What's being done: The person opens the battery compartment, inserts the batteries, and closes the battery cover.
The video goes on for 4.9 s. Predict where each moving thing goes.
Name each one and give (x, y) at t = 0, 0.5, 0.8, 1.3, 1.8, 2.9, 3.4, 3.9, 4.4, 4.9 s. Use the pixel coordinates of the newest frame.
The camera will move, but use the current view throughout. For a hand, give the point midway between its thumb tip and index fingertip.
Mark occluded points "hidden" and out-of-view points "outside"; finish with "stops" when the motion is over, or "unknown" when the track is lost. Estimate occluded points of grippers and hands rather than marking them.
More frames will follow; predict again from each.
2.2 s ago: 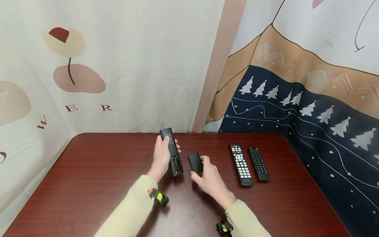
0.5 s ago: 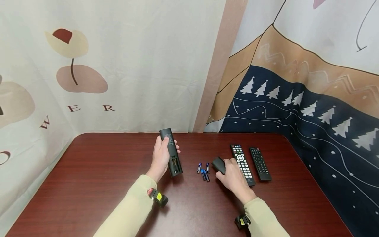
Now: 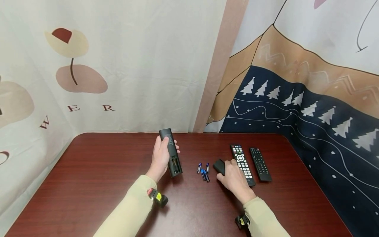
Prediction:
blue and black battery: (207, 176) (207, 176) (207, 176) (207, 176) (207, 176) (207, 175) (207, 174) (209, 173) (208, 171) (205, 168)
right hand: (218, 170) (219, 172) (219, 173) (219, 173) (212, 171) (199, 175) (199, 176) (201, 175) (201, 172) (199, 169)

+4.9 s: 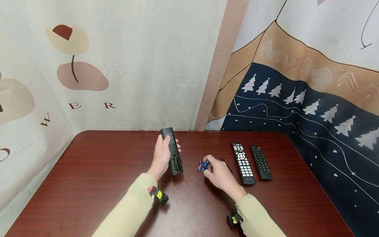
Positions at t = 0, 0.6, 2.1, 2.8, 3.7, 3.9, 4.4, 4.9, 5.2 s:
blue and black battery: (206, 167) (201, 165) (192, 164) (186, 164) (182, 164) (181, 165) stops
left hand: (164, 135) (165, 135) (167, 135) stops
right hand: (199, 167) (197, 165) (186, 161) (180, 161) (176, 162) (175, 162) (174, 163) (173, 164) (171, 165)

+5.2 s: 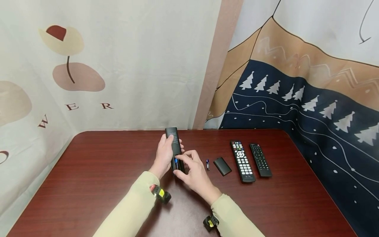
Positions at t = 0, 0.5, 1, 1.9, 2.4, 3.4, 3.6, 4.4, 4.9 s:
right hand: (170, 165) (169, 165) (169, 166) (180, 165) (187, 165) (197, 172) stops

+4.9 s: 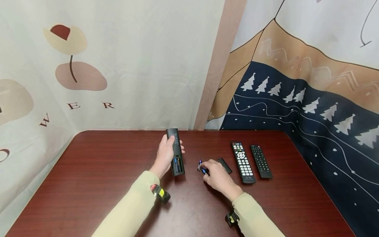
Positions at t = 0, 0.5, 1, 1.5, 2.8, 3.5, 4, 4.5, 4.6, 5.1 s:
blue and black battery: (205, 172) (205, 170) (204, 168) (200, 166) (191, 166) (186, 167) (184, 171) stops
right hand: (198, 172) (198, 168) (196, 167) (193, 165) (183, 167) (180, 168) (179, 173) stops

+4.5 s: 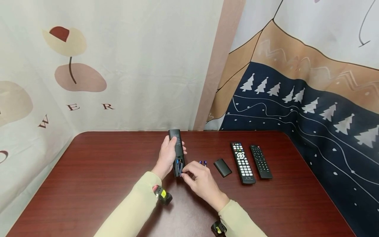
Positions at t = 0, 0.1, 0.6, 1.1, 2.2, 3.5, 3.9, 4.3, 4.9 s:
right hand: (177, 174) (176, 174) (176, 174) (176, 171) (178, 168) (180, 171) (186, 170) (197, 166) (206, 165)

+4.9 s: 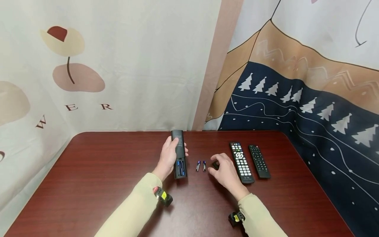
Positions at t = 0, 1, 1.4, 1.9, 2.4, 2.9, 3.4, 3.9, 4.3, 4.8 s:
black battery cover: (217, 165) (220, 166) (219, 167) (218, 167) (218, 167) (215, 164) (209, 163) (203, 163) (198, 165) (193, 168)
right hand: (205, 165) (213, 166) (214, 167) (213, 166) (212, 167) (209, 164) (203, 161) (197, 162) (192, 165) (187, 168)

